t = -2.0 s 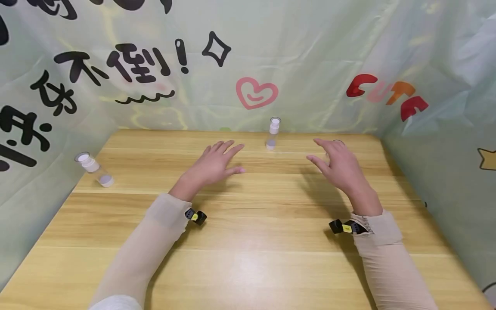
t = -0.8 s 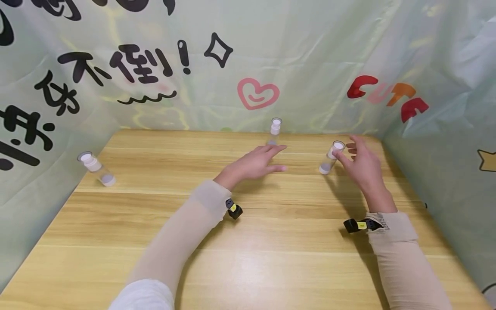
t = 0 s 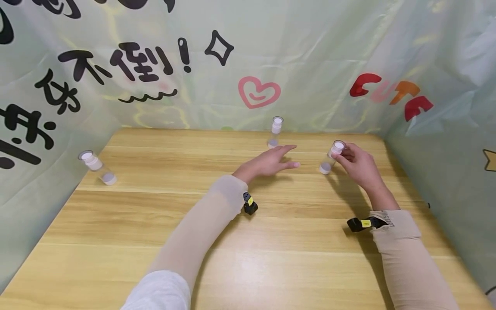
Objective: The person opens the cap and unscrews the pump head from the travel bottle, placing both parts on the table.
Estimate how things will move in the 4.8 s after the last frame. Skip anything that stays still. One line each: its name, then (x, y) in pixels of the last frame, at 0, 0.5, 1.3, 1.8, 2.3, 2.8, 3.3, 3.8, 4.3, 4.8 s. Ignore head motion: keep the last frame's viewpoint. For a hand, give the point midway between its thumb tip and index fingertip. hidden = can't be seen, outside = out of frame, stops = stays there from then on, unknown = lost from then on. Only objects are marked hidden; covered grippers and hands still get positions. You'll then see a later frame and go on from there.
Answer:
clear travel bottle: (329, 163) (324, 166) (311, 171) (305, 174) (302, 173) (301, 174) (301, 174) (296, 175) (287, 175) (286, 176)
clear plastic cap: (338, 147) (332, 150) (318, 156) (310, 158) (307, 158) (306, 157) (307, 158) (301, 158) (291, 159) (290, 159)
white pump head: (337, 150) (331, 153) (317, 158) (310, 161) (307, 160) (306, 160) (306, 160) (301, 161) (291, 162) (289, 162)
left hand: (302, 154) (308, 155) (314, 166) (314, 174) (309, 175) (309, 175) (309, 175) (305, 175) (295, 177) (294, 177)
right hand: (340, 150) (335, 154) (320, 160) (314, 161) (310, 161) (308, 161) (309, 162) (303, 163) (293, 164) (292, 164)

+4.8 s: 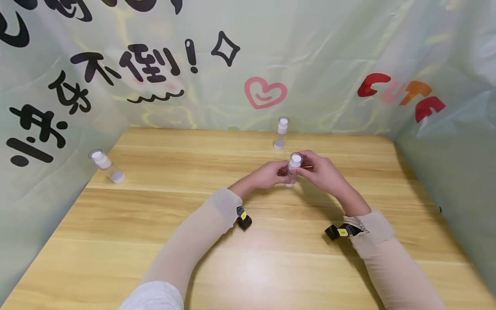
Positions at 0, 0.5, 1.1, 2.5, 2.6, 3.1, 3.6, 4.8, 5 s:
clear travel bottle: (291, 177) (287, 177) (281, 176) (255, 177) stops
clear plastic cap: (295, 160) (291, 160) (284, 160) (256, 161) stops
white pump head: (295, 163) (290, 162) (284, 162) (257, 163) stops
left hand: (300, 178) (295, 178) (289, 178) (265, 178) stops
right hand: (298, 164) (293, 165) (286, 165) (258, 166) (256, 167) (257, 161) (252, 162) (254, 166) (254, 166)

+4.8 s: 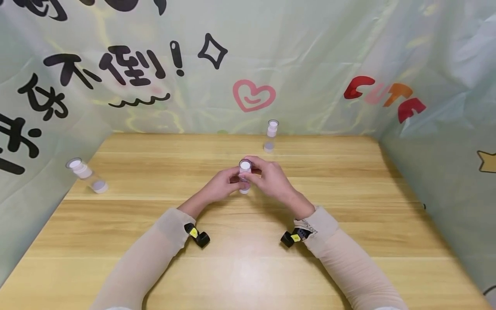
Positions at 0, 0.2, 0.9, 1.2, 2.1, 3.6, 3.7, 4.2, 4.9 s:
clear plastic cap: (245, 166) (245, 166) (246, 166) (245, 166) (245, 167) (245, 167) (244, 167) (260, 134) (270, 147)
right hand: (245, 169) (245, 170) (245, 168) (245, 169) (245, 169) (244, 169) (245, 169) (256, 138) (269, 149)

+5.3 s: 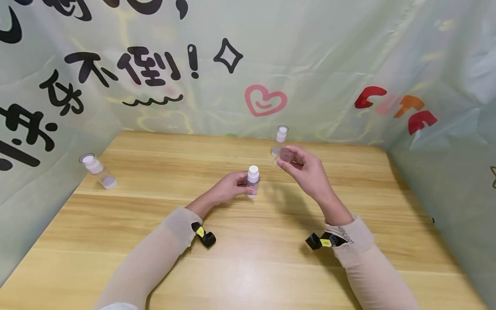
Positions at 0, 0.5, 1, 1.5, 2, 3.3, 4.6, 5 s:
clear plastic cap: (286, 155) (288, 160) (289, 164) (289, 164) (286, 169) (284, 181) hidden hidden
right hand: (284, 156) (285, 161) (286, 167) (287, 165) (284, 171) (283, 184) (268, 172) (257, 170)

